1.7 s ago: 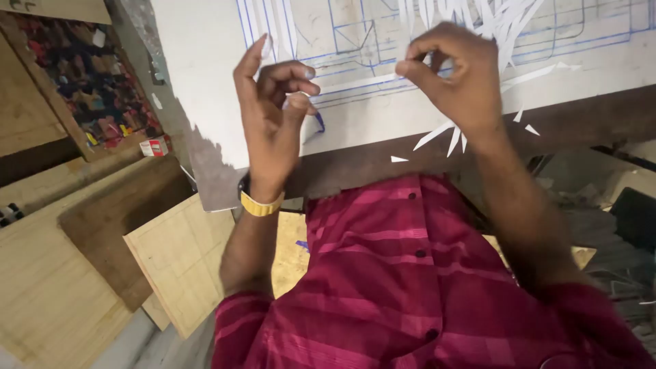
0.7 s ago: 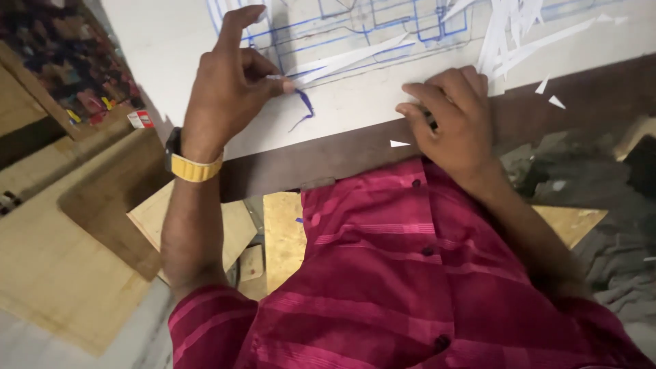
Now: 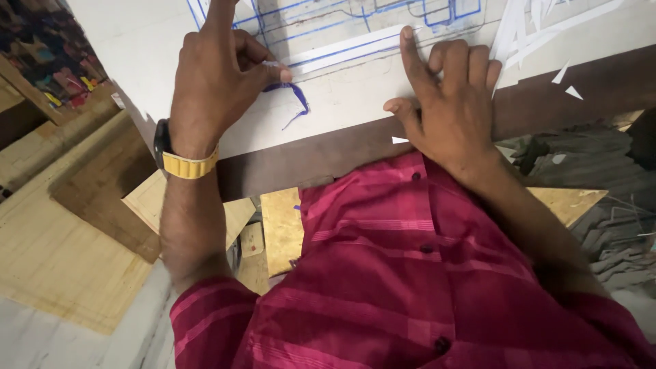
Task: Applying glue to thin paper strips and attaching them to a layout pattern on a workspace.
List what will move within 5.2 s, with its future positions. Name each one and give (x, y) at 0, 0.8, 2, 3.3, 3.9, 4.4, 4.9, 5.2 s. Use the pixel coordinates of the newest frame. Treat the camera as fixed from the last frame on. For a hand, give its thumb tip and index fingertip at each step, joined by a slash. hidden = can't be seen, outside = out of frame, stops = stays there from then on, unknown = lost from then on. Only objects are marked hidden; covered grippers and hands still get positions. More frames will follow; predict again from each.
white pointed paper strip: (345, 46) (329, 50) (322, 50) (329, 53) (328, 54) (324, 57) (326, 59) (315, 66)
left hand: (284, 70)/outside (287, 72)/(255, 50) (270, 61)/(242, 40) (277, 70)/outside (276, 71)/outside (275, 64)/(242, 15) (279, 71)/(244, 5) (275, 73)/outside
right hand: (387, 103)/(410, 37) (394, 100)/(410, 47) (394, 100)/(407, 42) (407, 83)/(408, 44) (404, 83)/(406, 38) (402, 87)/(406, 43) (405, 84)/(410, 43) (425, 74)/(420, 36)

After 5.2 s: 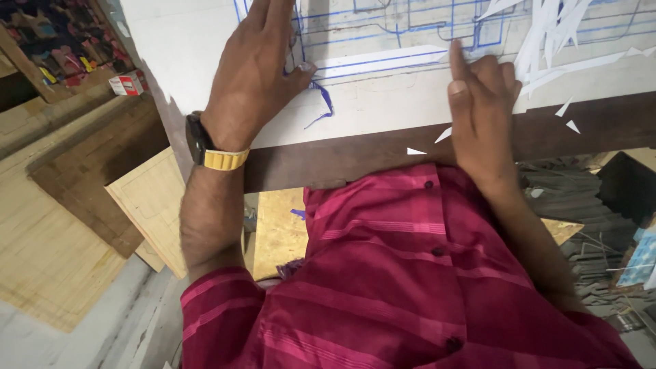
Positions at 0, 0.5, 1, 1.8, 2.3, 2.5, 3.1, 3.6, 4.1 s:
white pointed paper strip: hidden hidden hidden (504, 120) (396, 155) (406, 145) (472, 77) (472, 87) (424, 106)
left hand: (309, 69)/outside (307, 68)/outside (302, 49)/outside (380, 112)/(378, 66) (424, 127)/(424, 114) (415, 135)/(419, 121) (433, 151)/(421, 158) (428, 120)/(403, 116) (440, 140)/(431, 97)
right hand: (454, 86)/(452, 51) (436, 92)/(446, 45) (497, 24)/outside (595, 31)/(627, 8) (443, 71)/(434, 65) (457, 60)/(447, 51) outside (456, 102)/(454, 92) (449, 60)/(452, 68)

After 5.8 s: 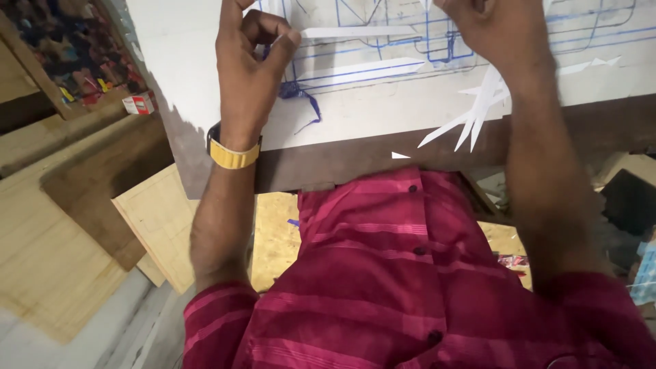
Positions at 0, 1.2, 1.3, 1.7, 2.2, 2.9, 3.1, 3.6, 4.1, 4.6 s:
left hand: (293, 39)/outside (296, 37)/(263, 19) (303, 43)/(268, 19) (302, 47)/(273, 14) (304, 48)/(271, 12) (302, 52)/(270, 8) (301, 51)/(270, 10) (301, 51)/(271, 7) (294, 52)/(271, 11) (292, 50)/outside

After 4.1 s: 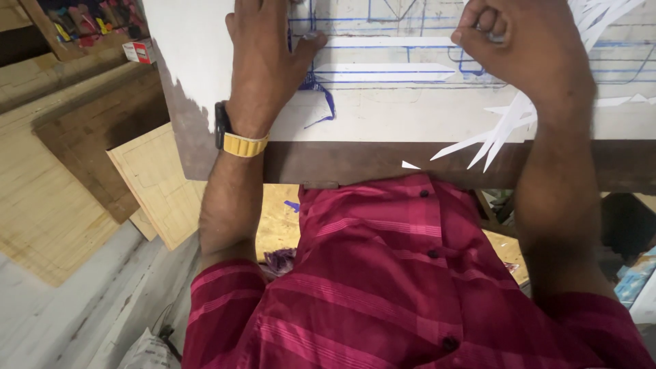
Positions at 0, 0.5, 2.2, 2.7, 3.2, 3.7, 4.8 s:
white pointed paper strip: (390, 42) (384, 45) (389, 27) (388, 21) stops
white pointed paper strip: hidden hidden hidden hidden (494, 117) (427, 126) (433, 128)
right hand: (459, 37)/(469, 31) (455, 37)/(465, 33) (451, 32)/(473, 21) (477, 151)/(483, 126) (443, 171)/(450, 160) (510, 73)/(524, 62) (519, 59)/(514, 19)

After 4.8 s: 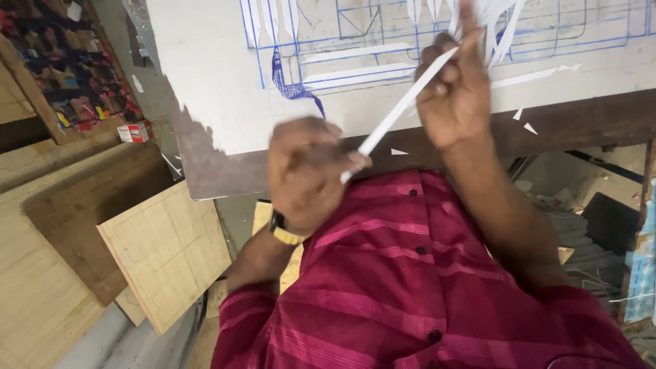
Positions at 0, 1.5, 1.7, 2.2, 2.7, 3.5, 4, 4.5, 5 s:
white pointed paper strip: (398, 111) (410, 92) (424, 83) (412, 79) (348, 48) stops
left hand: (372, 162)/(362, 155) (394, 178)/(370, 172) (361, 143)/(318, 104) (351, 119)/(323, 69) (295, 65)/outside (298, 47)/outside (302, 48)/outside (300, 45)/outside (297, 46)/outside
right hand: (452, 47)/(440, 21) (427, 62)/(427, 64) (403, 85)/(410, 79) (383, 109)/(391, 105) (415, 92)/(412, 78) (381, 86)/(388, 34) (382, 83)/(387, 37) (386, 78)/(393, 42) (388, 78)/(392, 42)

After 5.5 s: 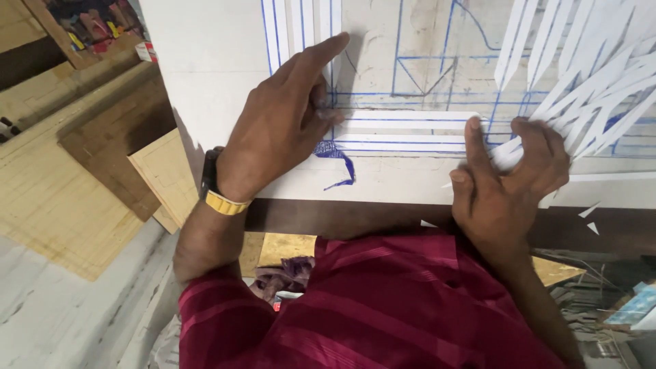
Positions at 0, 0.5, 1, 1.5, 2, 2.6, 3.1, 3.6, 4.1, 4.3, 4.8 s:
red glue dish: hidden hidden hidden hidden hidden hidden outside outside (210, 43) (222, 52) (227, 55)
left hand: (340, 118)/(340, 34) (337, 121)/(340, 36) (329, 118)/(341, 37) (324, 122)/(337, 43) (413, 125)/(437, 40) (379, 143)/(402, 50) outside outside (249, 95)/(141, 23) (265, 98)/(169, 22) (275, 98)/(221, 21)
right hand: (456, 164)/(469, 124) (456, 161)/(468, 123) (456, 155)/(463, 116) (459, 161)/(488, 119) (440, 184)/(487, 144) (463, 203)/(513, 168) (517, 202)/(554, 186) (541, 193)/(576, 175) (474, 204)/(488, 179) (473, 205)/(480, 191) (525, 244)/(545, 241)

